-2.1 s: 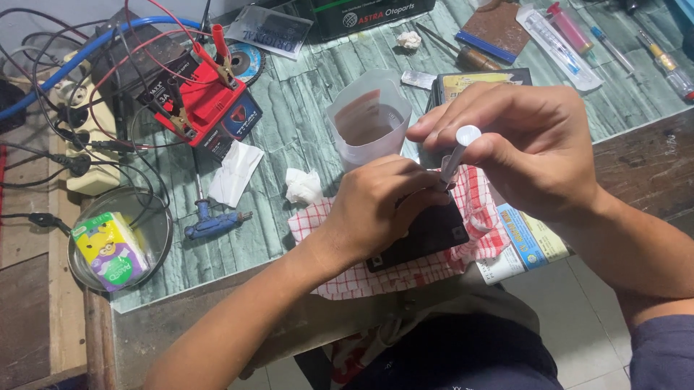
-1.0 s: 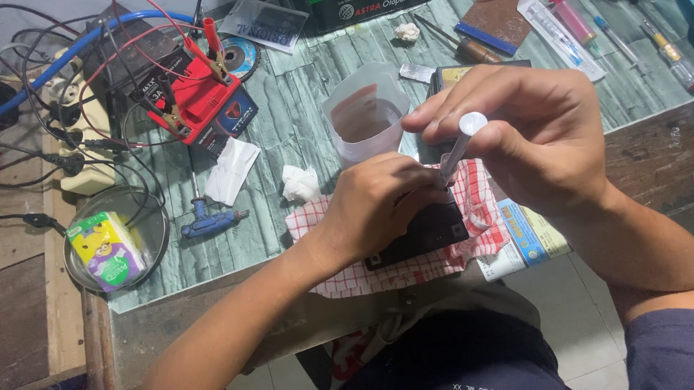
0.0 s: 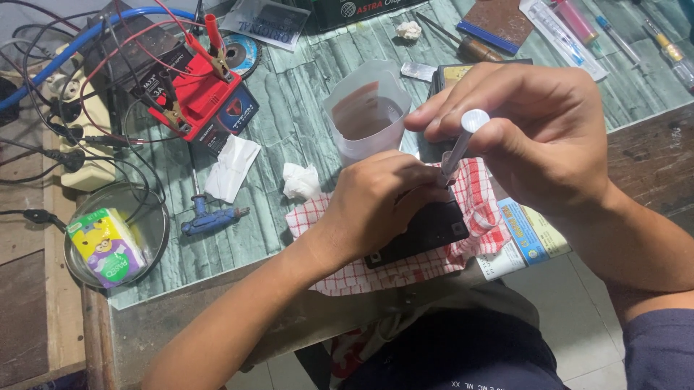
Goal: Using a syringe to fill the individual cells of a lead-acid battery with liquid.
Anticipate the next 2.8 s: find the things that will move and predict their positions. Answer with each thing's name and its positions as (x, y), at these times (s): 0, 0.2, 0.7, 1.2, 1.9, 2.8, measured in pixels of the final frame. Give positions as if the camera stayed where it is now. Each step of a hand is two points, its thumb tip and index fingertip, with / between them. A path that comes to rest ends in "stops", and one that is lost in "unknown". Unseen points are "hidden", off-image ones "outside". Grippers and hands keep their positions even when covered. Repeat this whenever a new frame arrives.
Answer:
clear syringe with blue needle hub: (460, 148) (460, 149) (462, 149) (465, 147) (469, 149) (529, 91)
left hand: (446, 190)/(443, 183) (445, 190)/(444, 184) (446, 190)/(443, 182) (446, 190)/(445, 182) (447, 194)/(446, 177) (410, 196)/(407, 183)
right hand: (470, 133)/(456, 125) (471, 134)/(457, 127) (477, 130)/(460, 124) (484, 131)/(462, 126) (493, 136)/(463, 131) (488, 137)/(507, 67)

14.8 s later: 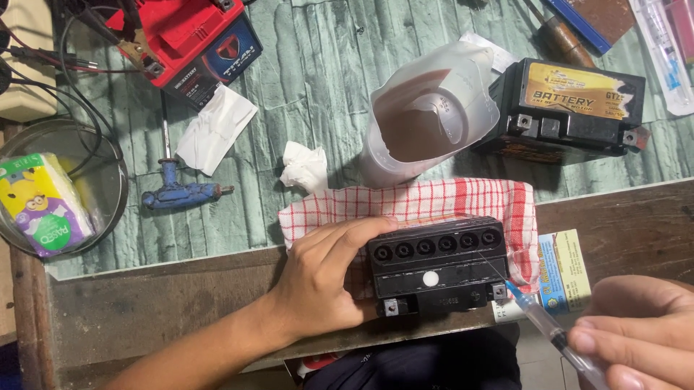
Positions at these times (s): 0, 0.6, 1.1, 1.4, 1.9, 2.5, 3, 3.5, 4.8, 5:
clear syringe with blue needle hub: (554, 334) (551, 329) (550, 332) (550, 334) (547, 324) (621, 208) (623, 110) (686, 160) (623, 250) (616, 239)
black battery with six open cells: (437, 265) (437, 265) (439, 269) (441, 271) (438, 266) (440, 263) (441, 274) (442, 287) (443, 276) (442, 276)
left hand: (401, 280)/(391, 226) (403, 281)/(390, 226) (399, 282)/(393, 230) (408, 290)/(394, 233) (417, 314)/(384, 213) (432, 326)/(421, 300) (430, 346)/(444, 354) (431, 358)/(444, 358) (423, 342)/(436, 346) (421, 343)/(438, 344)
right hand: (624, 372)/(623, 354) (574, 367)/(626, 356) (593, 352)/(619, 329) (606, 369)/(608, 337) (567, 342)/(619, 335) (621, 185)/(635, 195) outside/(665, 81) (663, 109)/outside outside/(533, 205) outside/(523, 193)

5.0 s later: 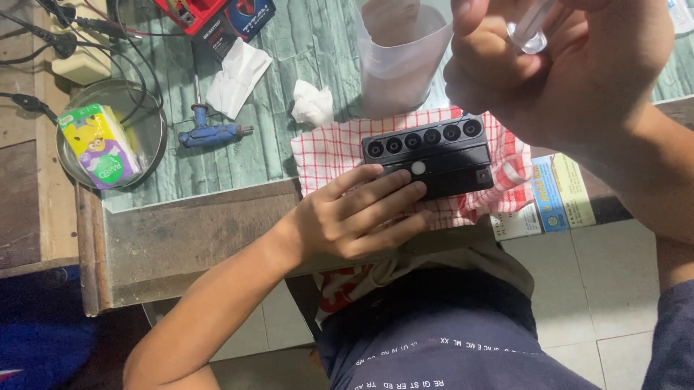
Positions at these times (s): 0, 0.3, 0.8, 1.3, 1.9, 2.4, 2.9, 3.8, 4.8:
clear syringe with blue needle hub: (529, 30) (525, 33) (524, 35) (520, 36) (512, 36) (506, 40) (506, 47) outside outside
left hand: (412, 225)/(425, 217) (415, 219)/(424, 217) (418, 218)/(423, 218) (416, 218)/(423, 217) (419, 215)/(425, 214) (420, 215)/(424, 214) (419, 216)/(426, 214) (414, 208)/(414, 191) outside
right hand: outside/(464, 23) outside/(466, 30) (519, 6)/(469, 36) outside/(457, 35) (487, 22)/(455, 40) (499, 12)/(449, 33) (500, 20)/(453, 33) outside outside

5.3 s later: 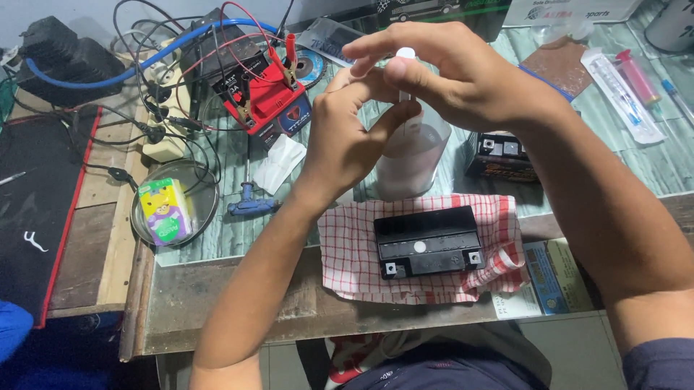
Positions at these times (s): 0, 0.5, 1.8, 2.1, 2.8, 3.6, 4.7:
clear syringe with blue needle hub: (406, 91) (403, 95) hidden hidden (409, 93) (415, 85) (419, 82)
left hand: (415, 107)/(406, 97) (418, 110)/(403, 103) (389, 124)/(376, 115) (419, 122)/(426, 114) (421, 118)/(420, 119) (426, 119)/(421, 118) (427, 125)/(419, 122)
right hand: (390, 65)/(351, 53) (387, 88)/(363, 68) unknown

